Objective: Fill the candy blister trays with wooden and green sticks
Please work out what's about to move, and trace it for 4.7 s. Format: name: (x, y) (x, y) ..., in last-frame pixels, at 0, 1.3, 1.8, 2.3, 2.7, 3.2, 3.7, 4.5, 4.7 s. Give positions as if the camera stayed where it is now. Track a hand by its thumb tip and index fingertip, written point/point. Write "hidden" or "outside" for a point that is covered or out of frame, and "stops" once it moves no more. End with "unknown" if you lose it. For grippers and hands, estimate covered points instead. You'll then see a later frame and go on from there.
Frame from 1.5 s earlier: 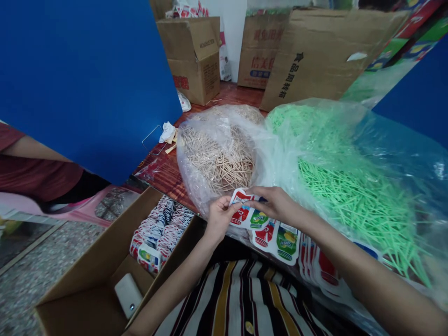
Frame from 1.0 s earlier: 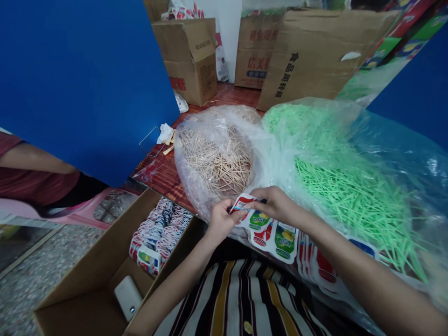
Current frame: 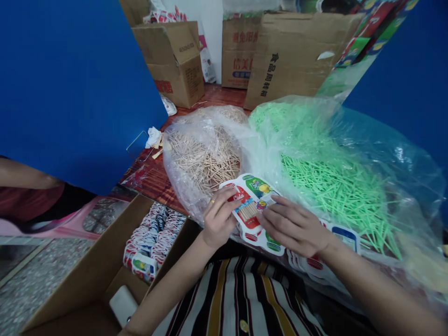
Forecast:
red and green candy blister tray: (253, 203) (275, 224) (273, 225) (276, 226) (272, 224) stops
left hand: (237, 208)/(245, 203) (267, 227)/(280, 218) (286, 222)/(277, 216) (286, 221)/(282, 218) (278, 220)/(274, 215) (277, 219)/(272, 214) stops
right hand: (270, 227)/(257, 227) (292, 226)/(280, 220) (285, 218)/(289, 224) (289, 217)/(298, 226) (327, 186)/(321, 189) (308, 189)/(317, 187) (306, 183)/(312, 178) (307, 181)/(309, 183) (317, 179)/(319, 184)

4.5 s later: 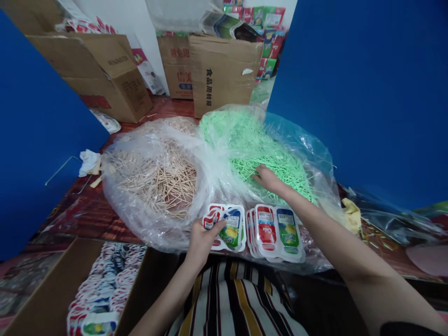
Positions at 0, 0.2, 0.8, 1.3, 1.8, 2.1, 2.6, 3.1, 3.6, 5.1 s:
bunch of green sticks: hidden (269, 169) (271, 171) (264, 174) (269, 185) (273, 185) (249, 192) (241, 197) hidden hidden
left hand: (226, 221)/(224, 216) (225, 220)/(223, 215) (227, 220)/(225, 216) (227, 221)/(225, 216) (228, 221)/(225, 217) (228, 222)/(225, 216) (230, 222)/(228, 216) (229, 221)/(226, 213) (221, 218)/(220, 214) (214, 219)/(207, 224)
right hand: (253, 175)/(255, 176) (259, 172)/(262, 176) (271, 158)/(268, 165) (259, 172)/(260, 176) (261, 178)/(271, 184) (268, 175)/(268, 179) (252, 178)/(252, 183) (235, 202)/(230, 204) (231, 222)/(223, 205) (276, 221)/(291, 203)

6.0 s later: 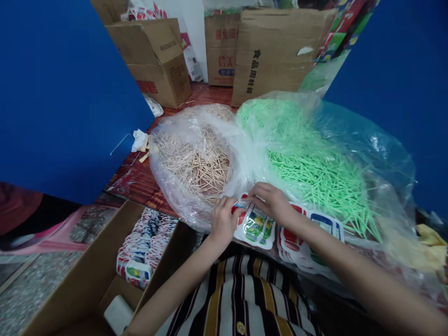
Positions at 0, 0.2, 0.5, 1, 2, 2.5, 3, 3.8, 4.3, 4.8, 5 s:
red and green candy blister tray: (252, 219) (248, 217) (244, 216) (222, 216) (219, 221) (211, 219) (217, 217) (216, 213) (217, 211) (212, 201) (214, 198)
bunch of wooden sticks: hidden hidden hidden hidden (216, 170) (218, 161) (218, 166) (215, 158) (218, 158) (211, 165) (212, 160)
left hand: (241, 206)/(239, 207) (243, 203)/(241, 211) (237, 201)/(234, 211) (213, 203)/(213, 206) (211, 205)/(210, 213) (206, 203)/(207, 206) (209, 203)/(209, 207) (211, 198)/(212, 201) (213, 197)/(213, 199) (209, 189)/(208, 190) (209, 188)/(207, 189)
right hand: (249, 198)/(249, 200) (247, 196)/(247, 197) (238, 191)/(240, 194) (212, 174)/(220, 168) (210, 175)/(210, 172) (211, 162)/(211, 168) (209, 172)/(210, 174) (210, 159)/(213, 160) (213, 163)/(214, 162) (205, 173)/(200, 174) (206, 167)/(203, 169)

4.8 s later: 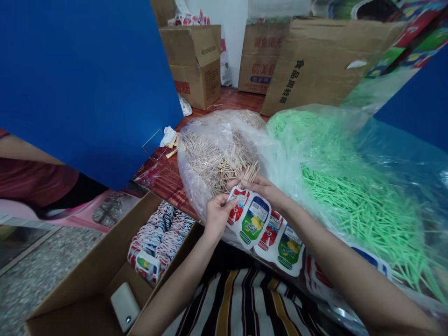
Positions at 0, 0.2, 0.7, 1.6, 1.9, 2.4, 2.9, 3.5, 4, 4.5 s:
red and green candy blister tray: (247, 214) (249, 211) (249, 209) (254, 215) (262, 216) (270, 218) (276, 221) (284, 232) (291, 238) (288, 241)
left hand: (240, 199)/(237, 199) (240, 198)/(236, 197) (241, 196)/(237, 196) (248, 200)/(245, 202) (255, 204)/(250, 205) (270, 221)/(264, 215) (278, 228)/(270, 218) (292, 229)/(283, 221) (295, 229)/(289, 224) (295, 236)/(288, 227)
right hand: (243, 182)/(234, 182) (244, 176)/(238, 177) (244, 167)/(240, 172) (252, 206)/(247, 197) (260, 206)/(253, 192) (265, 211)/(260, 196) (277, 216)/(276, 217) (293, 221)/(303, 230) (307, 230)/(301, 210) (365, 203)/(358, 204)

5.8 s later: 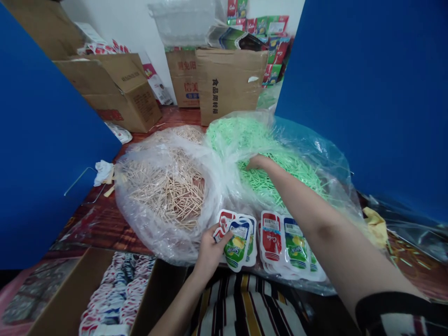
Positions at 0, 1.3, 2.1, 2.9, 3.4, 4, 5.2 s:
bunch of green sticks: hidden (288, 173) hidden (286, 177) (286, 183) (286, 181) (265, 209)
left hand: (235, 232)/(233, 229) (245, 231)/(240, 229) stops
right hand: (243, 162)/(244, 161) (281, 174)/(276, 183) unknown

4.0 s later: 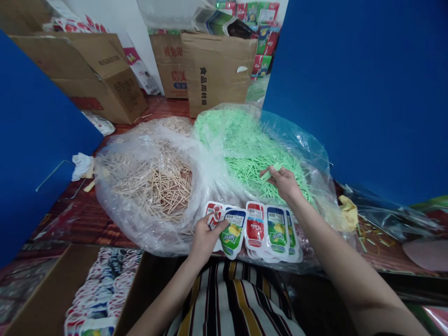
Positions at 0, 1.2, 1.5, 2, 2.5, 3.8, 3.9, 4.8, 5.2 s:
red and green candy blister tray: (225, 229) (223, 229) (223, 228) (223, 228) (222, 228) (226, 216) (224, 221) (229, 222) (238, 233)
bunch of green sticks: (271, 172) (247, 197) (244, 200) (241, 200) hidden hidden hidden hidden (253, 239)
left hand: (229, 220)/(226, 218) (230, 220)/(227, 219) (230, 221)/(227, 217) (228, 219)/(227, 216) (225, 219)/(225, 216) (224, 216)/(221, 211) (222, 216)/(220, 210) (226, 222)/(223, 218) (228, 234)/(228, 224)
right hand: (270, 166)/(266, 171) (249, 195)/(247, 193) (243, 200)/(237, 201) (236, 206)/(233, 194) (238, 214)/(228, 204) (233, 219)/(230, 213) (234, 220)/(230, 214) (233, 222)/(233, 218) (261, 236)/(251, 236)

